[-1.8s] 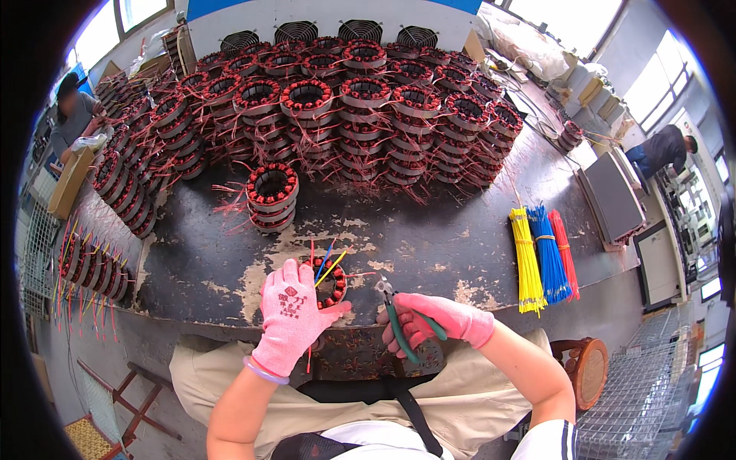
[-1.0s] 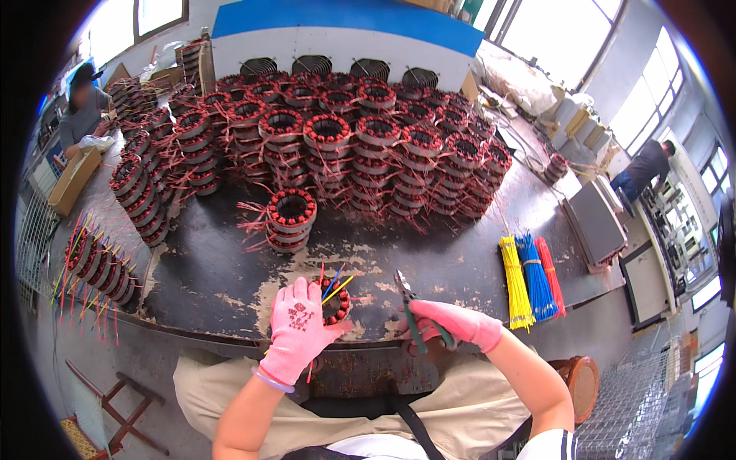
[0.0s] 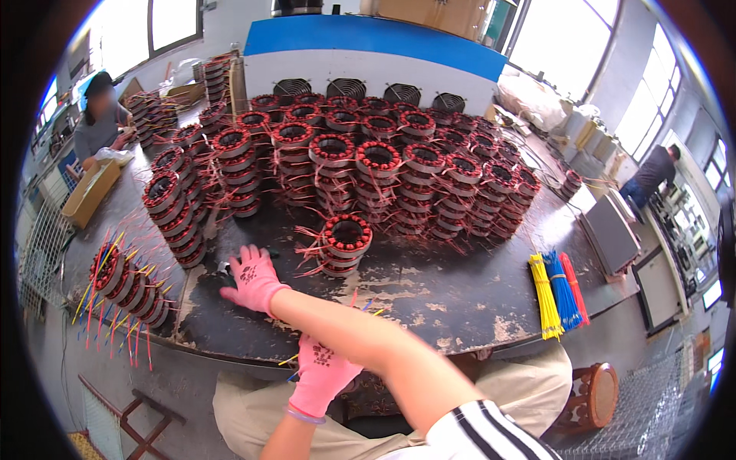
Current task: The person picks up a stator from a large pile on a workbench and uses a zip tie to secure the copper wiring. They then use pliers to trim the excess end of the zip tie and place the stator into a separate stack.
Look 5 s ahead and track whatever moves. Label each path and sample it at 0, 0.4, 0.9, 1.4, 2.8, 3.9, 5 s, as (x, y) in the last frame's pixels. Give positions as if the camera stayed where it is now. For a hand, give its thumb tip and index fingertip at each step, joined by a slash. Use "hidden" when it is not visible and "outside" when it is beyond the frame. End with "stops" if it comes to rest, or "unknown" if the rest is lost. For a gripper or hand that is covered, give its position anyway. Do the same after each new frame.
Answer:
copper-wound stator with colored leads: (343, 336) (319, 335) (300, 338) (85, 257) (97, 257) (96, 268) (96, 268)
copper-wound stator: (346, 235) (346, 235) (346, 235) (346, 235) (346, 235) (345, 241) (423, 336)
left hand: (376, 354)/(366, 320) (332, 362)/(310, 313) (325, 360)/(288, 318) (98, 260)/(77, 234) (107, 258)/(87, 245) (313, 336)/(311, 310) (403, 363)/(418, 354)
right hand: (223, 291)/(234, 257) (395, 379)/(374, 349) (433, 303)/(424, 282) (429, 336)/(421, 317) (429, 336)/(422, 317) (350, 274)/(348, 253) (560, 349)/(553, 362)

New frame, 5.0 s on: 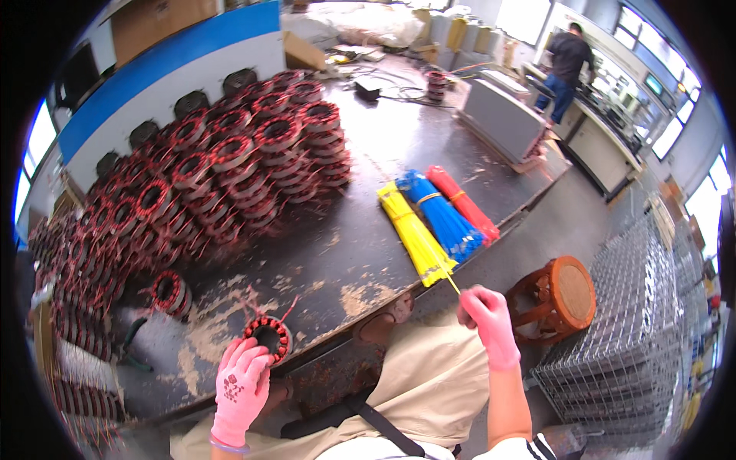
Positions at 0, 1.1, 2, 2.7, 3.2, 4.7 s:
copper-wound stator: (267, 340) (271, 354) (291, 346) (296, 345) stops
yellow wire: (443, 274) (243, 346) (250, 348) (259, 345) stops
left hand: (265, 370)/(268, 360) (269, 334)/(271, 317) (292, 340)/(290, 329) (299, 341)/(295, 333) (294, 340)/(294, 332) (301, 342)/(298, 334)
right hand: (462, 293)/(460, 312) (297, 321)/(302, 316) (314, 330)/(307, 323) (306, 320)/(307, 306) (308, 335)/(308, 343) (318, 333)/(320, 315)

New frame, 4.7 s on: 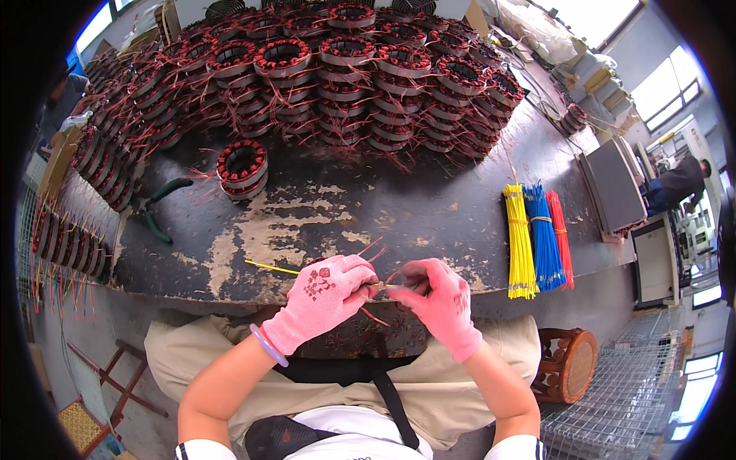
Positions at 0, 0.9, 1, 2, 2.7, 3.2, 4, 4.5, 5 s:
copper-wound stator: (366, 293) (362, 294) (363, 294) (363, 293) (359, 297) (327, 291) (323, 288) (324, 287) (341, 294)
yellow wire: (313, 275) (315, 277) (313, 276) (311, 275) (309, 277) (295, 266) (304, 272) (303, 271) (322, 299)
blue wire: hidden hidden hidden hidden hidden hidden hidden (546, 237) (517, 235)
left hand: (368, 290)/(369, 282) (363, 293)/(365, 284) (363, 292)/(364, 284) (363, 291)/(365, 282) (367, 294)/(364, 285) (327, 264)/(339, 252) (340, 264)/(341, 248) (342, 264)/(343, 247) (375, 281)/(366, 248)
right hand: (391, 290)/(400, 272) (402, 309)/(415, 299) (393, 304)/(405, 291) (394, 293)/(393, 276) (388, 300)/(376, 282) (381, 299)/(359, 281) (543, 269)/(553, 271) (554, 275)/(559, 278) (534, 306)/(541, 309)

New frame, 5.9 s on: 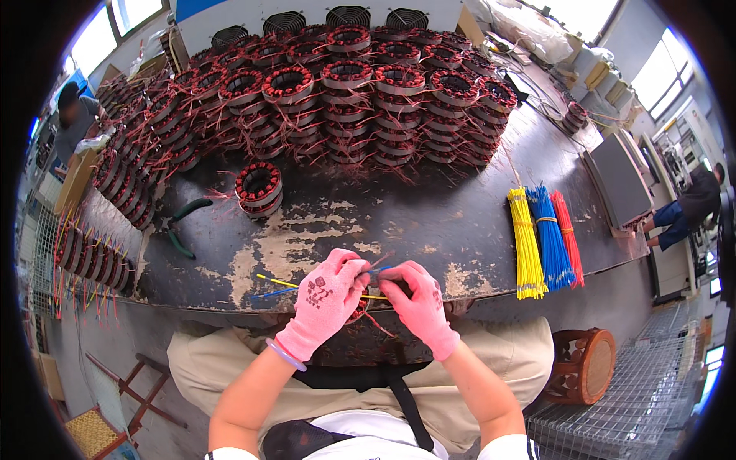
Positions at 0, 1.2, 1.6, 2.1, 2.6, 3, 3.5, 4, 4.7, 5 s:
copper-wound stator: (352, 304) (371, 297) (371, 295) (372, 296) stops
left hand: (360, 277)/(364, 265) (376, 288)/(377, 278) (374, 290)/(377, 281) (376, 293)/(378, 282) (377, 293)/(379, 284) (379, 295)/(381, 284) (381, 296)/(380, 287) (382, 298)/(383, 288) (373, 296)/(377, 285) (376, 298)/(379, 287)
right hand: (383, 284)/(383, 277) (395, 291)/(394, 262) (391, 285)/(388, 296) (390, 280)/(392, 287) (394, 292)/(391, 298) (391, 289)/(394, 285) (396, 295)/(396, 287) (395, 294)/(401, 290) (396, 290)/(393, 275) (398, 299)/(398, 294)

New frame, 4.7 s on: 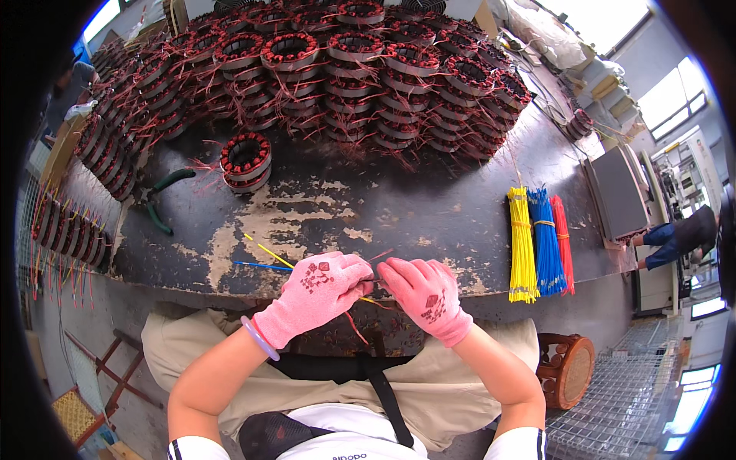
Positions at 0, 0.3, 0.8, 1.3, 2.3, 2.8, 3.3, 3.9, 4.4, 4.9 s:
copper-wound stator: (360, 292) (361, 294) (360, 293) (356, 294) (330, 287) (330, 285) (335, 285) (341, 286) (349, 289) (351, 292)
blue wire: (305, 271) (306, 273) (305, 272) (307, 274) (309, 280) (307, 280) (291, 291) (303, 275) stops
red wire: hidden hidden hidden hidden (557, 248) (573, 259) (333, 274) (300, 276) (303, 269) (305, 277)
left hand: (361, 288)/(366, 277) (364, 291)/(369, 279) (368, 290)/(368, 281) (366, 290)/(370, 275) (339, 269)/(351, 250) (338, 268)/(350, 248) (399, 314)/(433, 303) (349, 257)/(352, 238) (357, 277)/(361, 266) (356, 277)/(361, 268)
right hand: (386, 283)/(384, 268) (387, 293)/(388, 288) (390, 283)/(390, 284) (389, 293)/(374, 278) (566, 284)/(567, 285) (586, 300)/(586, 301) (430, 323)/(450, 313) (363, 263)/(360, 257) (382, 275)/(379, 264) (382, 272)/(378, 264)

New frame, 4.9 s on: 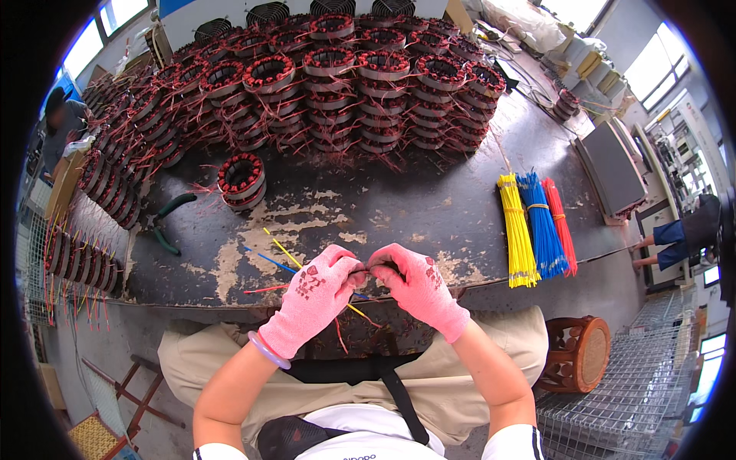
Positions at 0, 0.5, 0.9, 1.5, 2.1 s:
left hand: (354, 278)/(358, 269) (363, 284)/(365, 273) (360, 283)/(362, 275) (368, 284)/(364, 278) (362, 289)/(366, 281)
right hand: (378, 271)/(374, 263) (369, 264)/(368, 259) (376, 282)/(372, 268) (375, 278)/(371, 270) (381, 279)/(374, 291)

